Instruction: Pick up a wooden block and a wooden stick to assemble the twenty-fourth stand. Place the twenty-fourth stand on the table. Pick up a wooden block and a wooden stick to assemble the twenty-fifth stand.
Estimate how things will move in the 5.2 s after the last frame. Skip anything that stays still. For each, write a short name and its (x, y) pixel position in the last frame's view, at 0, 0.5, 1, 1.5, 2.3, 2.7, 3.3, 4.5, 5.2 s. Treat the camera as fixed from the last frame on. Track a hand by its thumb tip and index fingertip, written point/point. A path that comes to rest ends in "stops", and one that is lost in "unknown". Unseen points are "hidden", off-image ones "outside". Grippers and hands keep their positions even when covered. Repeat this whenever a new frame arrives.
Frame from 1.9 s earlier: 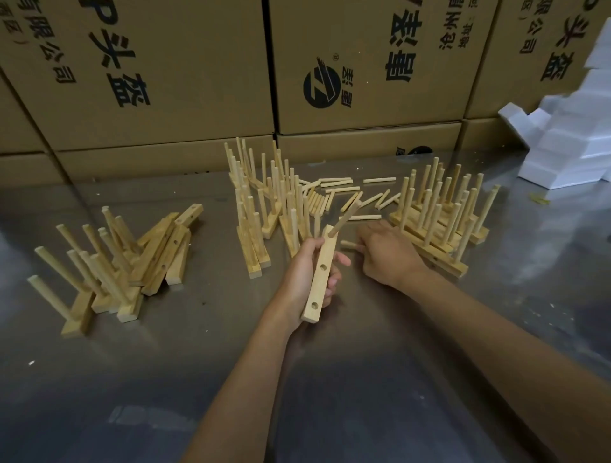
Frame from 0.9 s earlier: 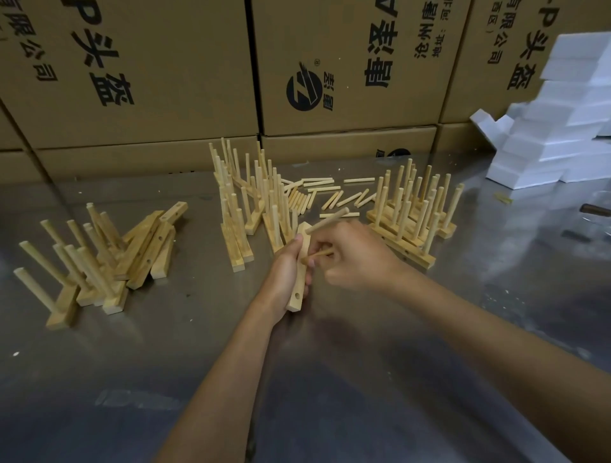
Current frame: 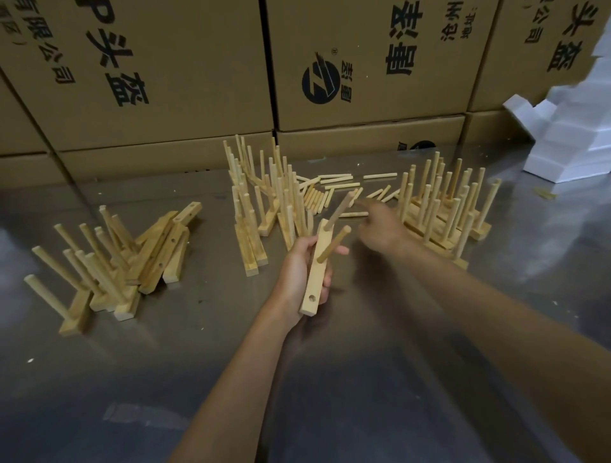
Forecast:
wooden stand base with a peg: (317, 267) (318, 262) (317, 265) (324, 268) (345, 263) (324, 253) (313, 238) stops
wooden stick: (334, 243) (339, 242) (341, 244) (356, 258) (362, 231) (319, 223) (308, 221) (308, 221) hidden
wooden stick: (355, 215) (351, 249) (339, 301) (335, 303) (380, 256) (331, 237) (315, 228) (315, 228) hidden
wooden block with three holes: (150, 249) (150, 249) (150, 249) (150, 249) (150, 249) (150, 249) (154, 240) (200, 211) (347, 254)
wooden block with three holes: (163, 258) (163, 258) (163, 258) (163, 258) (163, 258) (163, 258) (171, 240) hidden (197, 257)
left hand: (315, 237)/(349, 254) (315, 237)/(343, 243) (311, 237)/(340, 245) (316, 237)/(341, 246) (331, 256)/(343, 261) (305, 255)/(319, 262) (196, 264)/(161, 249) (191, 221)/(200, 207) (342, 242)/(350, 235)
right hand: (363, 229)/(353, 209) (361, 248)/(360, 246) (341, 310)/(331, 302) (338, 304)/(330, 310) (353, 294)/(367, 292) (323, 268)/(333, 252) (323, 250)/(330, 237) (333, 246)/(330, 246) (366, 239)/(361, 212)

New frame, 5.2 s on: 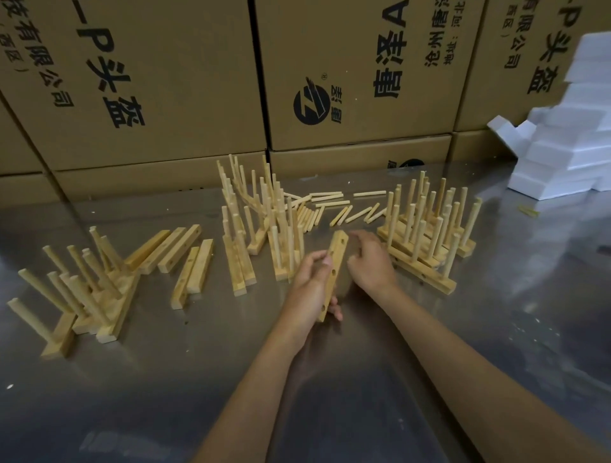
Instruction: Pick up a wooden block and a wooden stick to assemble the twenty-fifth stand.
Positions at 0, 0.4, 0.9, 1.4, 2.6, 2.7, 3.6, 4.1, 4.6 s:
wooden block with three holes: (332, 274) (323, 242) (315, 237) (324, 274) (336, 283) (326, 279) (311, 273) (312, 273) (309, 283)
wooden stick: (359, 215) (342, 215) (334, 225) (362, 258) (361, 229) (342, 224) (322, 221) (332, 223) (332, 215)
wooden stick: hidden hidden hidden (379, 216) (379, 216) (379, 216) (348, 256) (333, 265) (318, 254)
assembled wooden peg stand: (420, 269) (420, 269) (420, 269) (420, 269) (420, 269) (420, 269) (444, 284) stops
left hand: (329, 261)/(336, 254) (320, 244)/(321, 238) (317, 243)/(307, 233) (321, 260)/(329, 244) (338, 265)/(345, 262) (328, 261)/(336, 263) (310, 257)/(322, 261) (310, 263)/(323, 260) (311, 268)/(324, 264)
right hand: (354, 257)/(348, 231) (343, 215)/(344, 214) (334, 234)/(343, 217) (369, 268)/(361, 263) (364, 257)/(381, 230) (367, 270)/(372, 241) (364, 262)/(364, 256) (344, 262)/(328, 251) (326, 269)/(310, 258)

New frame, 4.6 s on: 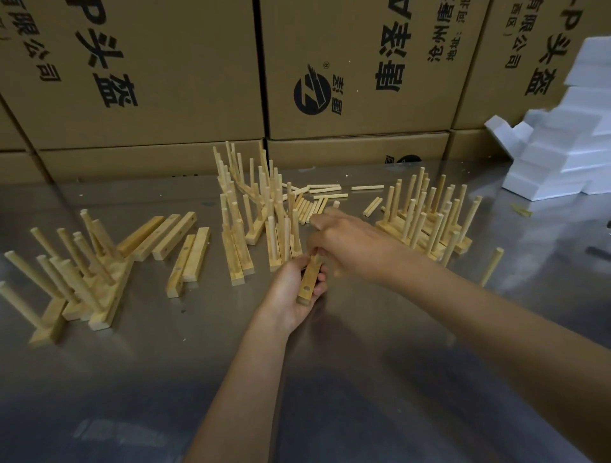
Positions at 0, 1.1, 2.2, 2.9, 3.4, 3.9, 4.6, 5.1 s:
wooden block with three holes: (310, 274) (312, 266) (307, 265) (308, 267) (308, 268) (306, 271) (311, 264) (323, 261)
wooden stick: (335, 206) (330, 208) (327, 210) (332, 211) (333, 214) (327, 214) (324, 213) (314, 217)
wooden stick: (320, 245) (322, 235) (318, 236) (321, 239) (323, 240) (321, 238) (321, 234) (323, 232)
wooden stick: hidden (349, 218) (356, 248) (326, 279) (322, 270) (316, 263) (317, 259) (335, 251)
left hand: (311, 260)/(325, 255) (310, 259)/(321, 248) (306, 253)/(317, 253) (310, 252)/(322, 257) (309, 254)/(326, 249) (310, 261)/(324, 249) (307, 256)/(322, 258) (318, 265)/(336, 262)
right hand: (327, 260)/(311, 250) (336, 234)/(333, 206) (367, 269)/(362, 266) (335, 270)/(327, 274) (321, 262)/(321, 263) (310, 264)/(315, 268) (300, 287)/(312, 280) (325, 285)/(329, 280)

